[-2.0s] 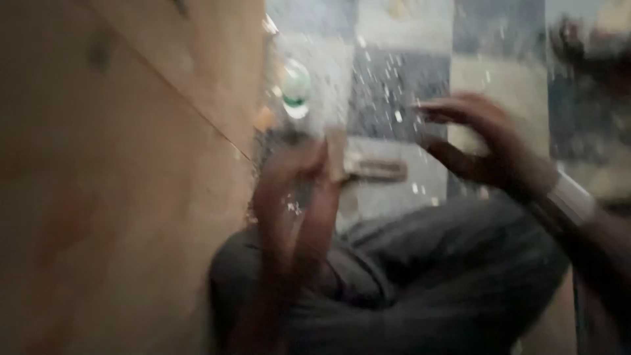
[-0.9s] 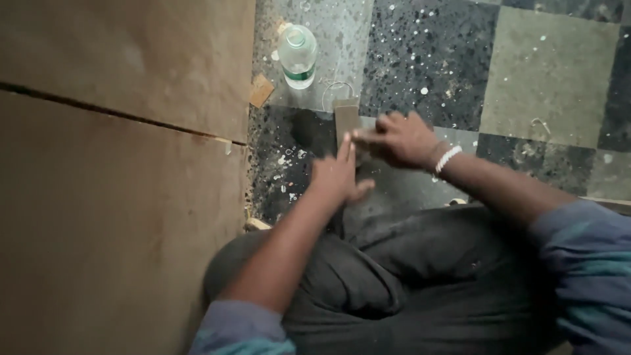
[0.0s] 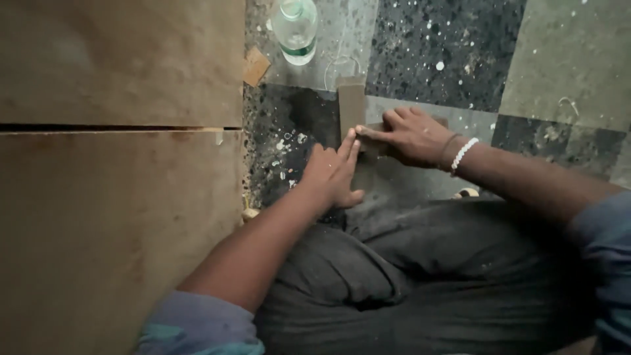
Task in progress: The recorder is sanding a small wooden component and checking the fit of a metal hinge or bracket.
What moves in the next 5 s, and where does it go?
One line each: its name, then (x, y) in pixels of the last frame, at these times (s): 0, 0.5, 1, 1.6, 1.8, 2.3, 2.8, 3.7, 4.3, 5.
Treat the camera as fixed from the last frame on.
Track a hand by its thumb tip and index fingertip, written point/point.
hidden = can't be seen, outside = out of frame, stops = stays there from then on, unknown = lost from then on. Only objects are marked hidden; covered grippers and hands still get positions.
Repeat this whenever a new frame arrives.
slotted metal plane blade: (379, 143) (373, 143) (372, 135) (373, 120) (376, 153) (377, 155) (376, 152) (386, 179) (378, 189) (388, 205)
left hand: (357, 193)/(350, 134) (353, 184)/(348, 127) (350, 181)/(345, 124) (357, 180)/(346, 118) (358, 196)/(346, 134) (362, 202)/(350, 141) (359, 201)/(351, 145) (352, 149)/(360, 148) (347, 147)/(362, 168) (352, 174)/(367, 187)
right hand: (385, 147)/(356, 125) (379, 141)/(353, 119) (374, 144)/(352, 119) (371, 134)/(360, 106) (377, 152)/(363, 126) (378, 159)/(361, 132) (380, 161)/(359, 131) (381, 168)/(372, 168) (384, 177)/(374, 174) (395, 191)/(376, 187)

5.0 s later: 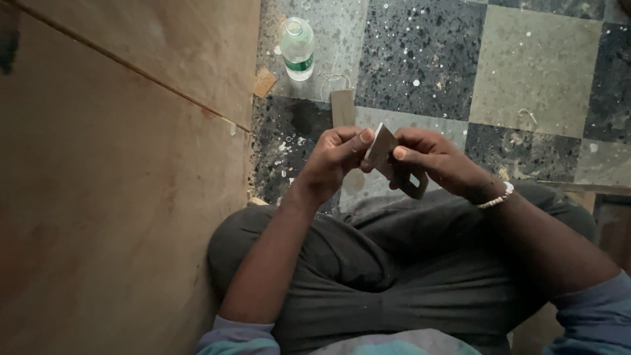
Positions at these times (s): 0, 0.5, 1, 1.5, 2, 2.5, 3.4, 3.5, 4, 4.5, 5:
slotted metal plane blade: (393, 163) (391, 162) (388, 157) (396, 152) (388, 147) (388, 144) (384, 142) (384, 140) (383, 137) (390, 129) (390, 130)
left hand: (365, 132)/(376, 148) (360, 127)/(376, 142) (370, 131)/(372, 133) (363, 124)/(372, 125) (360, 124)/(364, 125) (356, 121)/(363, 128) (355, 122)/(362, 123) (350, 118)/(360, 120) (351, 119)/(354, 121) (352, 117)/(357, 122) (358, 125)/(362, 122)
right hand: (398, 152)/(383, 156) (395, 152)/(384, 159) (391, 150)/(386, 148) (397, 142)/(391, 143) (387, 150)/(388, 122) (386, 161)/(377, 119) (382, 164)/(377, 123) (383, 162)/(377, 118) (381, 159)/(374, 116) (385, 149)/(389, 100) (384, 154)/(383, 107)

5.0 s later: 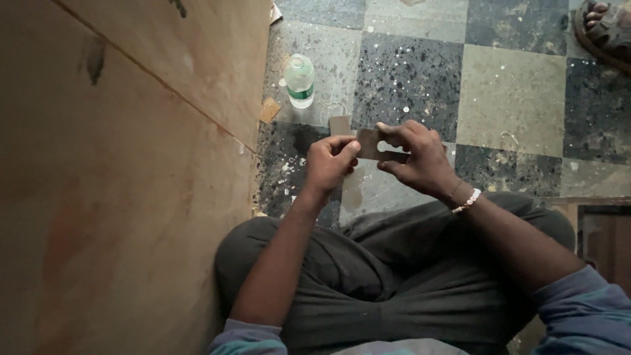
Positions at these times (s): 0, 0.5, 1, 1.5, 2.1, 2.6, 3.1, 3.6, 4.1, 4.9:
left hand: (357, 144)/(360, 142) (357, 138)/(356, 143) (353, 135)/(366, 148) (356, 139)/(358, 137) (350, 133)/(359, 142) stops

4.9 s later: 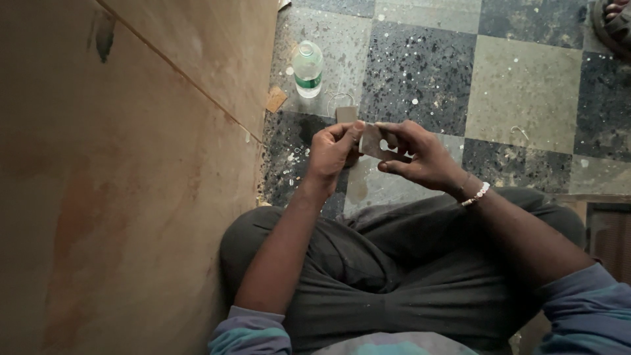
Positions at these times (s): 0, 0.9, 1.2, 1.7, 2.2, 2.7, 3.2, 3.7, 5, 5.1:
left hand: (357, 123)/(366, 134) (356, 124)/(365, 131) (355, 122)/(364, 131) (355, 120)/(362, 132) (360, 125)/(362, 131) (358, 124)/(362, 129) (358, 122)/(362, 129) (357, 133)/(364, 130) (353, 138)/(362, 129) (353, 139)/(361, 130)
right hand: (380, 170)/(378, 127) (378, 169)/(376, 126) (378, 170)/(376, 127) (377, 171)/(374, 127) (383, 156)/(390, 113) (380, 167)/(378, 126) (379, 165)/(380, 123) (381, 161)/(385, 117) stops

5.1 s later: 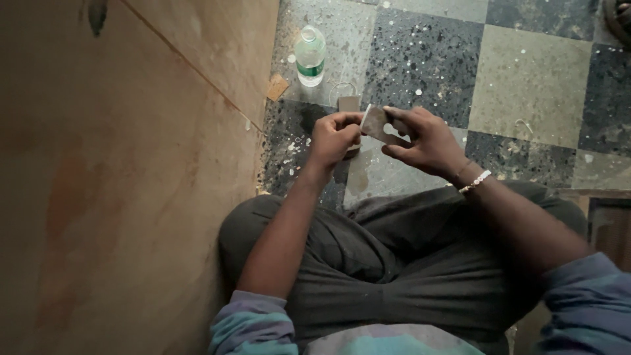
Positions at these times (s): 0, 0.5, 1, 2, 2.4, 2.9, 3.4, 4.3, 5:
slotted metal plane blade: (388, 128) (380, 130) (383, 130) (380, 153) (384, 155) (373, 149) (372, 135) (364, 131) (364, 126)
rectangular sharpening stone: (348, 107) (349, 128) (349, 124) (353, 124) (356, 128) (354, 134) (348, 109) stops
left hand: (357, 129)/(366, 120) (342, 145)/(338, 131) (348, 165)/(337, 120) (359, 163)/(350, 130) (360, 168)/(355, 137) (348, 162)/(346, 147) (357, 168)/(351, 130) (355, 168)/(346, 130) (358, 174)/(345, 129)
right hand: (386, 151)/(387, 107) (386, 145)/(376, 118) (388, 142)/(379, 120) (374, 161)/(369, 139) (377, 158)/(370, 142) (378, 166)/(371, 144) (377, 144)/(360, 123) (374, 137)/(351, 128) (374, 132)/(354, 119)

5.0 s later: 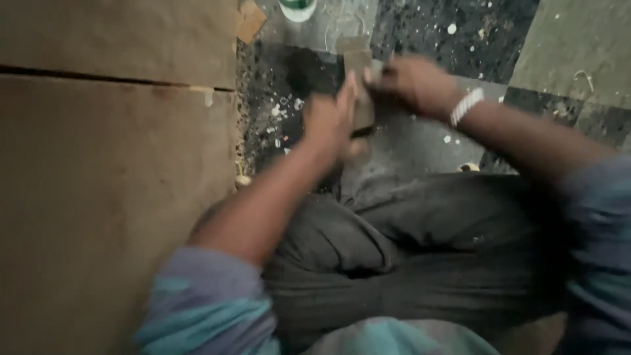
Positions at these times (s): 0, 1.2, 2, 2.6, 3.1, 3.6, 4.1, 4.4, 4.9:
slotted metal plane blade: (377, 85) (376, 95) (380, 89) (382, 95) (387, 86) (387, 99) (384, 93) (380, 68) (384, 85)
left hand: (362, 151)/(349, 87) (358, 165)/(351, 102) (353, 152)/(353, 91) (368, 152)/(357, 101) (373, 135)/(360, 79) (377, 139)/(361, 79) (374, 148)/(358, 85) (376, 125)/(352, 66) (375, 129)/(356, 68)
right hand: (390, 94)/(364, 77) (396, 104)/(365, 89) (395, 102)/(368, 81) (380, 103)/(368, 77) (382, 96)/(368, 60) (374, 106)/(367, 68) (370, 101)/(360, 68) (368, 87)/(357, 48) (377, 86)/(358, 48)

